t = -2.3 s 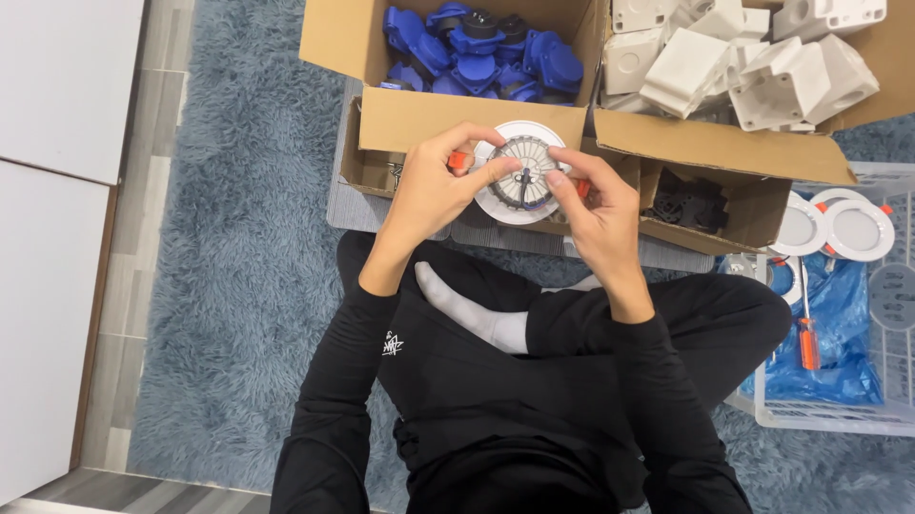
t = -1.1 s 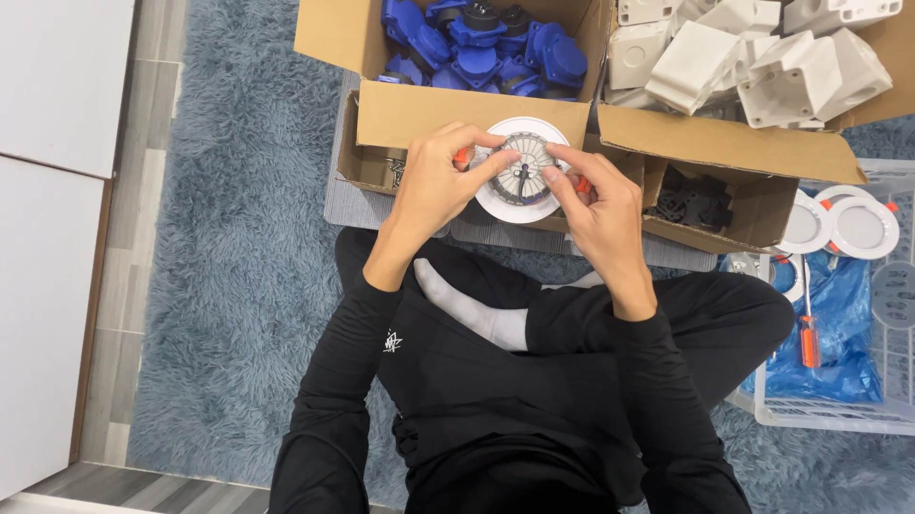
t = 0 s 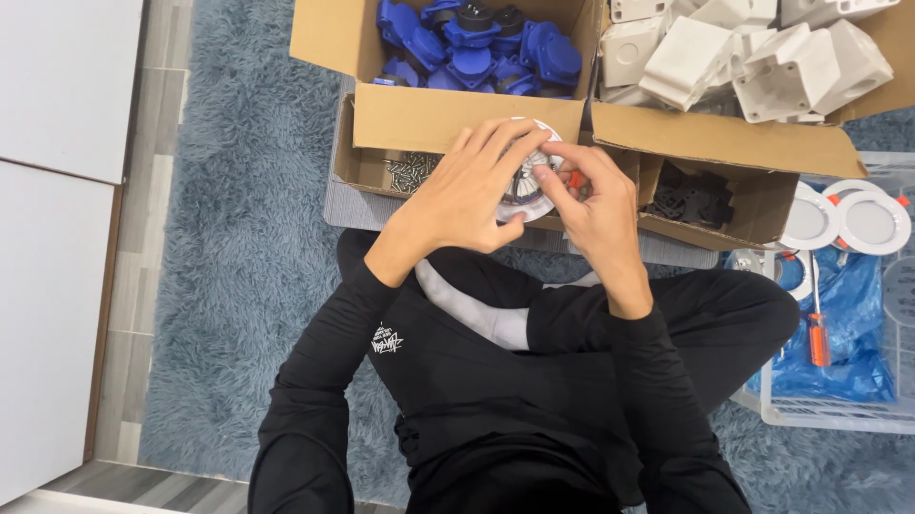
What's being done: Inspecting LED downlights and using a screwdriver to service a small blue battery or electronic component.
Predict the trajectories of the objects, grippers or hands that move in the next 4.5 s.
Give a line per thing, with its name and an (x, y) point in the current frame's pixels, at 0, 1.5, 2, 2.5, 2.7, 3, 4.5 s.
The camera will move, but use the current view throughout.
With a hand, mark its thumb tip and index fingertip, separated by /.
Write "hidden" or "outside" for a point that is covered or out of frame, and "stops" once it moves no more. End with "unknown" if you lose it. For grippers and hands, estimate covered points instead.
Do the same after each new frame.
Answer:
white round LED downlight with orange clips: (526, 170) (588, 358) (587, 393) (562, 349) (558, 353) (547, 327) (839, 219)
left hand: (516, 217)/(548, 133) (602, 393)/(615, 324) (610, 443)/(608, 370) (550, 339)/(575, 301) (552, 363)/(565, 308) (546, 340)/(542, 286) (568, 349)/(568, 321)
right hand: (538, 169)/(544, 148) (611, 396)/(644, 295) (611, 439)/(632, 332) (583, 392)/(613, 297) (583, 385)/(597, 296) (570, 355)/(590, 270) (865, 245)/(867, 243)

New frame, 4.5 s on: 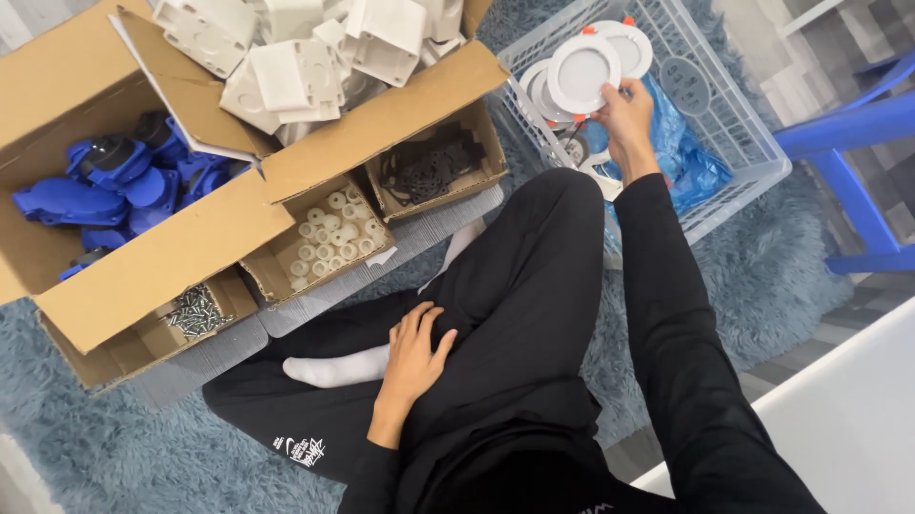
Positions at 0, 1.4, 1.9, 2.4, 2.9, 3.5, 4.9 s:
white round LED downlight with orange clips: (583, 74) (556, 77) stops
blue socket with black terminal core: hidden hidden hidden hidden hidden (153, 330) (315, 296)
left hand: (453, 334)/(439, 310) (447, 328)/(439, 310) (431, 361)/(435, 346) (156, 163)/(135, 139) (235, 146)/(204, 99) (197, 350)/(125, 297) (346, 302)/(312, 315)
right hand: (607, 87)/(608, 84) (566, 130)/(570, 126) (533, 173)/(552, 176) (521, 177)/(545, 175) (520, 176)/(543, 175) (432, 251)/(436, 239) (431, 204)/(432, 203)

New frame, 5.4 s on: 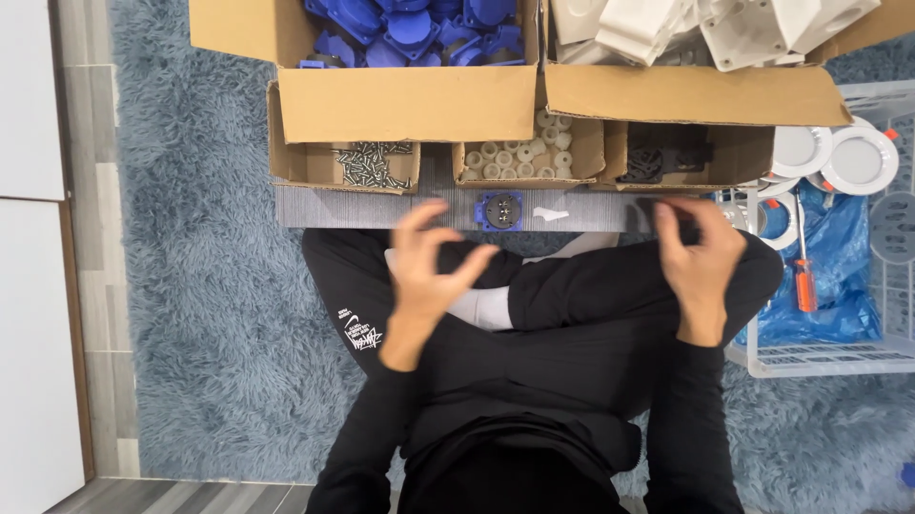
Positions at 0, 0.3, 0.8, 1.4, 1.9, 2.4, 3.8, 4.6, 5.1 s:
black rubber gasket: hidden hidden hidden hidden hidden hidden (659, 160) (528, 236) (608, 280)
small cardboard box of screws: (350, 164) (350, 164) (374, 161) stops
small cardboard box of black gaskets: (691, 156) (691, 156) (663, 152) stops
left hand: (493, 245)/(457, 242) (367, 200)/(255, 163) (387, 189)/(306, 158) (372, 241)/(354, 238) (502, 248)/(500, 222) (502, 249)/(513, 222) (509, 248)/(490, 209) (509, 256)/(518, 251) (485, 289)/(480, 276)
right hand: (661, 206)/(664, 203) (713, 202)/(787, 179) (668, 191)/(725, 162) (731, 214)/(753, 215) (745, 229)/(754, 226) (653, 185)/(634, 172) (682, 168)/(682, 155) (525, 250)/(519, 258) (621, 274)/(616, 281)

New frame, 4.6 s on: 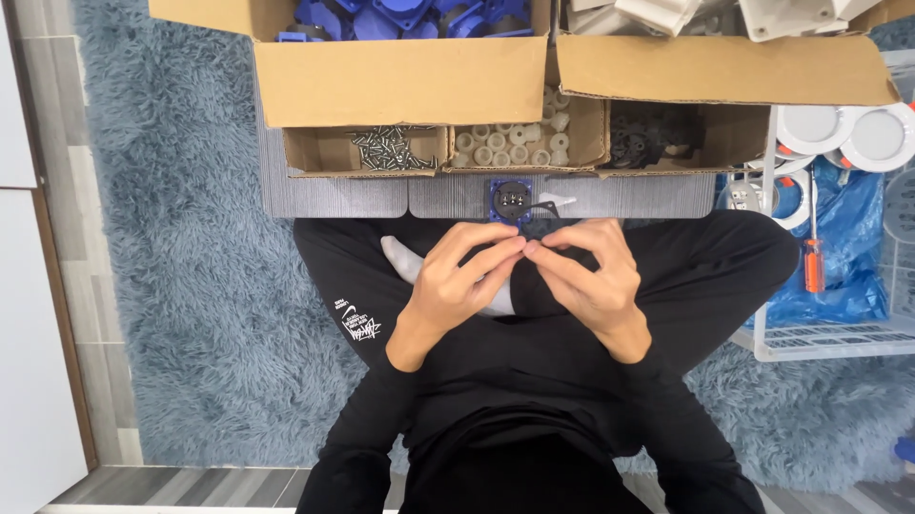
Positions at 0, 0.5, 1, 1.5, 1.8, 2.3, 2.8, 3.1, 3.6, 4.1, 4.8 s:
black rubber gasket: (538, 223) (615, 265) (793, 183) (771, 144) (784, 147) (732, 174) (672, 204) (540, 223) (523, 202) stops
left hand: (516, 244)/(528, 238) (488, 277)/(484, 263) (278, 162)/(276, 145) (287, 153)/(284, 133) (293, 158)/(291, 138) (296, 165)/(294, 146) (338, 231)/(344, 227) (508, 240)/(515, 236) (506, 209)/(516, 210) stops
right hand: (534, 237)/(528, 245) (628, 259)/(625, 268) (791, 198)/(811, 199) (756, 152)/(768, 156) (764, 166)/(780, 156) (749, 156)/(771, 161) (681, 220)/(688, 218) (554, 226)/(555, 225) (540, 211)/(539, 209) (541, 201)/(540, 199) (541, 200)/(539, 198)

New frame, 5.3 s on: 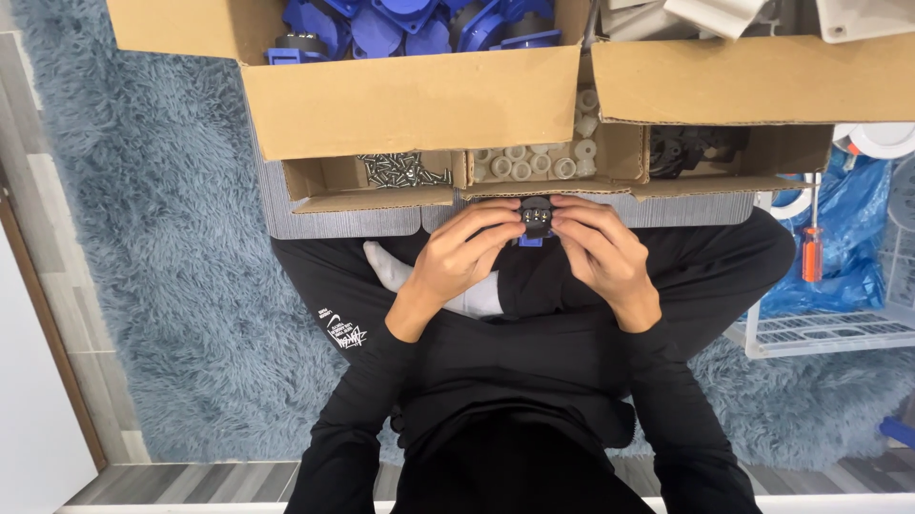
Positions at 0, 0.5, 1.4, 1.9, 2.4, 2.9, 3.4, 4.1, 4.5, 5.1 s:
blue socket with black terminal core: (533, 218) (537, 213) (536, 213) (533, 216) (533, 217) (537, 229) (486, 276) (460, 271) (450, 267) (528, 293)
black rubber gasket: (535, 218) (537, 215) (537, 219) (534, 221) (534, 221) (538, 235) (487, 283) (455, 277) hidden hidden
white plastic socket housing: hidden hidden hidden hidden hidden hidden hidden (636, 283) (551, 258) (528, 253)
left hand: (510, 225)/(525, 225) (513, 224)/(521, 225) (536, 245)/(516, 216) (540, 244)/(507, 202) (542, 245)/(511, 200) (542, 261)/(513, 219) (499, 315)/(467, 261) (462, 307)/(435, 249) (470, 303)/(442, 234) (538, 305)/(535, 272)
right hand: (551, 216)/(549, 214) (555, 219)/(551, 217) (567, 225)/(555, 225) (561, 230)/(552, 229) (564, 233)/(555, 231) (736, 161)/(768, 154) outside (642, 334)/(656, 211) (519, 282)/(550, 227) (503, 275)/(518, 233)

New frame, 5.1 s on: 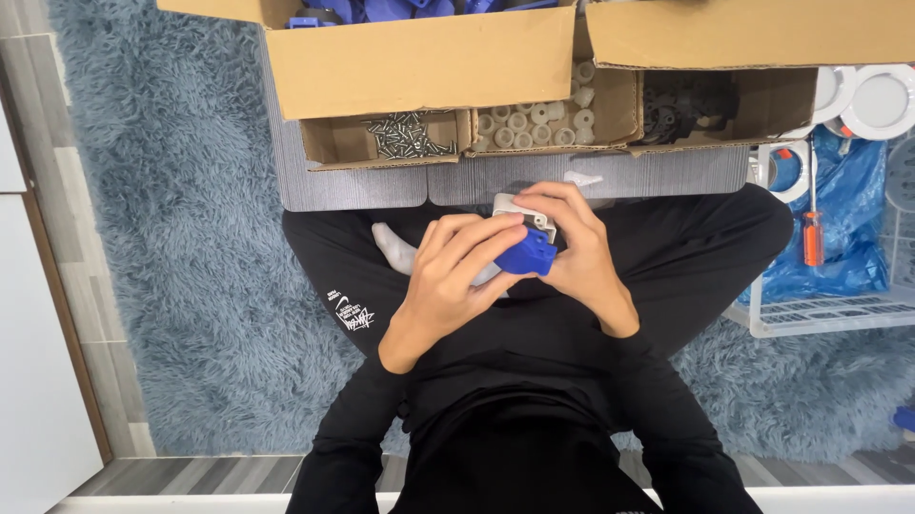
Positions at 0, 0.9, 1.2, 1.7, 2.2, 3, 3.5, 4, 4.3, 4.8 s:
blue socket with black terminal core: (523, 251) (525, 243) (524, 246) (517, 255) (512, 257) (463, 261) (463, 259) (462, 250) (458, 255) (465, 260)
white plastic socket housing: (523, 218) (524, 216) (524, 219) (515, 225) (510, 225) (480, 236) (478, 235) (480, 228) (479, 233) (485, 235)
small white threaded cable gland: hidden hidden hidden hidden hidden hidden hidden (577, 141) (577, 229) (529, 251)
left hand: (533, 263)/(528, 224) (530, 261)/(527, 220) (536, 266)/(530, 219) (525, 272)/(499, 197) (526, 274)/(498, 203) (463, 265)/(462, 210) (462, 261)/(463, 208) (457, 252)/(462, 202) (464, 254)/(468, 203) (482, 267)/(473, 208)
right hand: (501, 241)/(514, 198) (510, 244)/(515, 202) (504, 249)/(515, 204) (499, 290)/(503, 211) (528, 261)/(523, 214) (498, 153)/(527, 136) (465, 131)/(515, 146) (580, 234)/(580, 171) (559, 245)/(582, 222) (527, 258)/(524, 244)

